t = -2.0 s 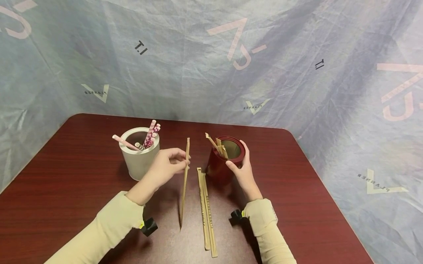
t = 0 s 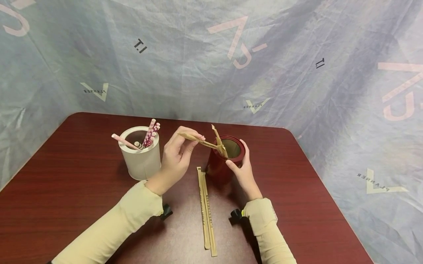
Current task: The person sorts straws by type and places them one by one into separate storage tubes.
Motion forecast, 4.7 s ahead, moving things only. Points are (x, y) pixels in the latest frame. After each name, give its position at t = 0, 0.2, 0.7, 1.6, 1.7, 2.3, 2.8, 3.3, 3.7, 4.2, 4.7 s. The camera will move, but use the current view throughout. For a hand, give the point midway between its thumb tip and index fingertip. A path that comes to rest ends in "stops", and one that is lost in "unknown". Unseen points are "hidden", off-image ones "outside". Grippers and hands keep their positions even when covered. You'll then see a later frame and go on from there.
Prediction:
brown paper-wrapped straw: (206, 144) (211, 147) (216, 149) (222, 150) (221, 150) hidden hidden hidden hidden hidden hidden
left hand: (201, 139) (204, 141) (211, 142) (220, 147) (220, 147) (219, 148) (210, 149) (206, 159) (203, 167) (199, 181) (203, 186)

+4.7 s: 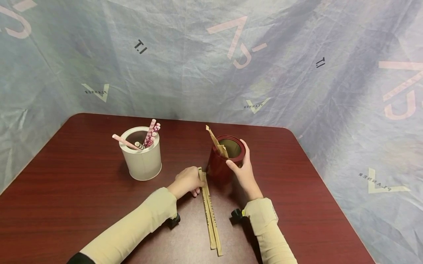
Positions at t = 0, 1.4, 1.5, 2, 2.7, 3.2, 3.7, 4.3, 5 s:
brown paper-wrapped straw: (206, 208) (196, 205) (195, 205) (192, 205) (191, 194) (186, 190) (189, 174) (180, 140) (188, 140)
brown paper-wrapped straw: (212, 213) (199, 209) (197, 208) (195, 204) (195, 200) stops
left hand: (204, 186) (199, 184) (198, 184) (196, 179) (193, 167) (190, 165) (190, 153) (175, 133) (180, 134)

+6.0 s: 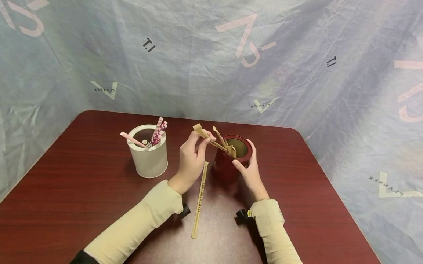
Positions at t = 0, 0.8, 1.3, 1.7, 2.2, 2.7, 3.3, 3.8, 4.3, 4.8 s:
brown paper-wrapped straw: (217, 145) (225, 147) (229, 149) (229, 150) hidden hidden hidden hidden hidden hidden
left hand: (211, 136) (222, 141) (226, 146) (225, 147) (212, 153) (208, 172) (206, 179) (207, 180) (205, 180) (203, 173)

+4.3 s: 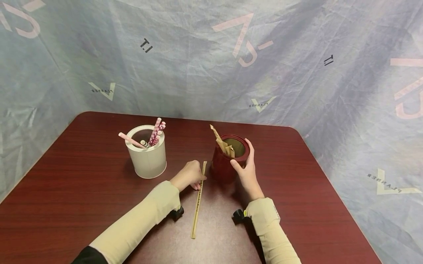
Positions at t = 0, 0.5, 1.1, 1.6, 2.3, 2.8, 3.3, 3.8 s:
brown paper-wrapped straw: (200, 199) (200, 194) (203, 159) (202, 150) (196, 140) (211, 145) (216, 148) (217, 148)
left hand: (204, 180) (202, 172) (203, 149) (201, 138) (194, 134) (206, 142) (213, 144) (215, 143)

